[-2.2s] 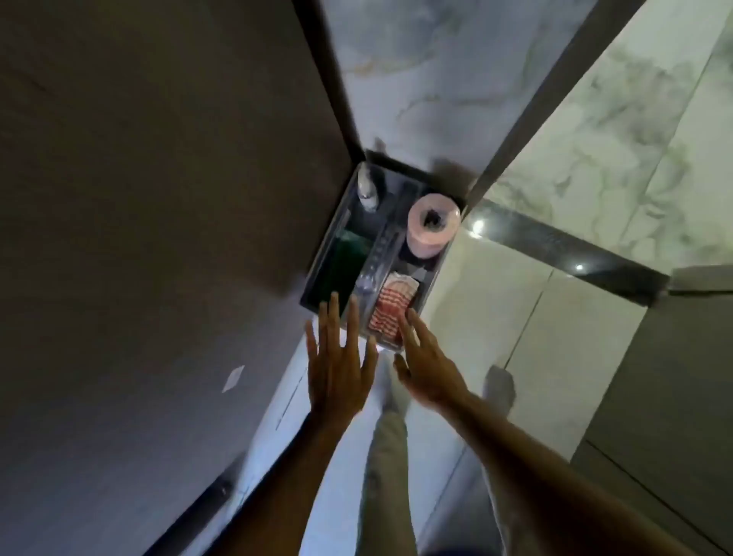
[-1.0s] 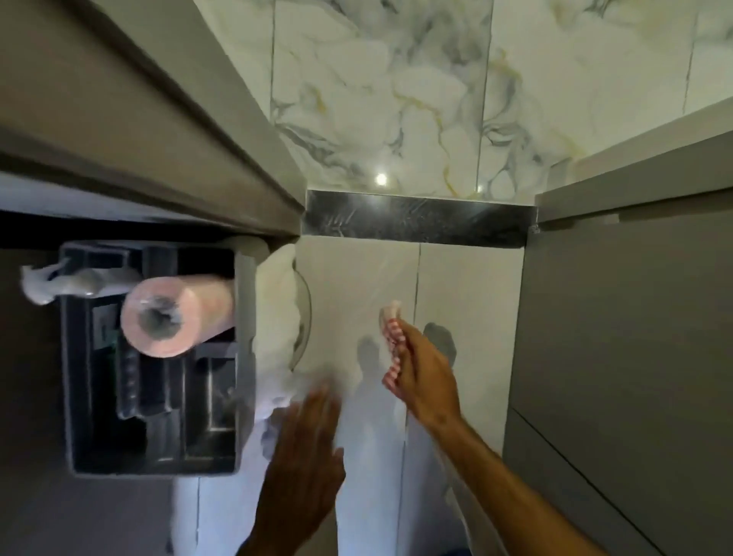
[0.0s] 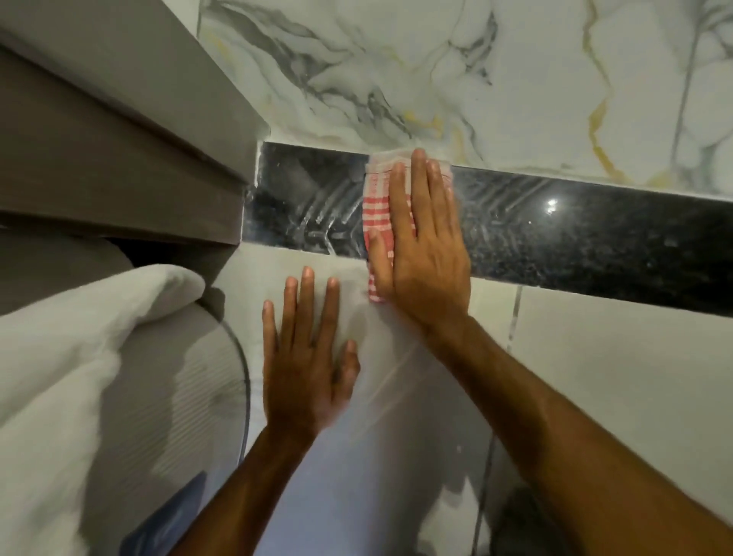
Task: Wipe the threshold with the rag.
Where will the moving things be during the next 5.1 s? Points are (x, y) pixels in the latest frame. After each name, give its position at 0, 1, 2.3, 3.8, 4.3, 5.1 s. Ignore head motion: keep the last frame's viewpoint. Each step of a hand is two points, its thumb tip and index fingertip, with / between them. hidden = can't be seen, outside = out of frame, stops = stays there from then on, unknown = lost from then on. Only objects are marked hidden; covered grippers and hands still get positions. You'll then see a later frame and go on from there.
red and white checked rag: (399, 218) (403, 246) (298, 177) (688, 262) (722, 277) (661, 242)
left hand: (347, 335)/(325, 281) (315, 337)/(276, 293) (309, 336)/(272, 292) (435, 338)/(420, 281) (477, 343)/(466, 280) (475, 343)/(467, 279)
right hand: (378, 226)/(410, 171) (386, 269)/(390, 205) (274, 207)/(281, 138) (644, 276)/(726, 230) (675, 294)/outside (619, 264)/(669, 205)

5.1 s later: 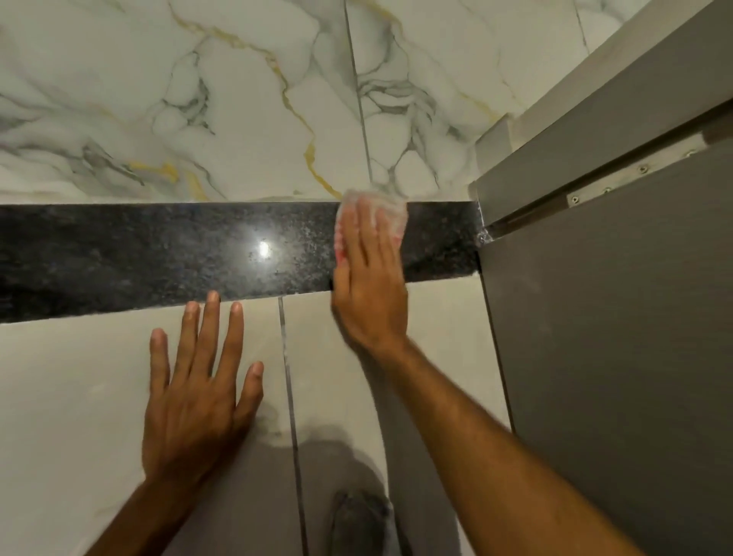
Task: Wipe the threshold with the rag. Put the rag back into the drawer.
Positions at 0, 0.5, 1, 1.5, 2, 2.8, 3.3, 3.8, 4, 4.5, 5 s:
red and white checked rag: (369, 235) (397, 219) (407, 242) (310, 302) (233, 332) (83, 212) (86, 217) (169, 223) (45, 268) (72, 517) hidden
left hand: (252, 362)/(227, 303) (253, 361)/(224, 305) (255, 360)/(227, 306) (198, 395)/(165, 342) (90, 432)/(35, 386) (85, 432)/(3, 395) (87, 435)/(10, 398) (84, 435)/(13, 395) (78, 433)/(21, 395) outside unknown
right hand: (348, 258)/(360, 207) (372, 230)/(401, 194) (374, 250)/(408, 214) (303, 339)/(299, 274) (227, 378)/(210, 311) (26, 249)/(36, 177) (47, 254)/(42, 183) (127, 244)/(144, 181) (17, 324)/(19, 250) (43, 535)/(102, 443) unknown

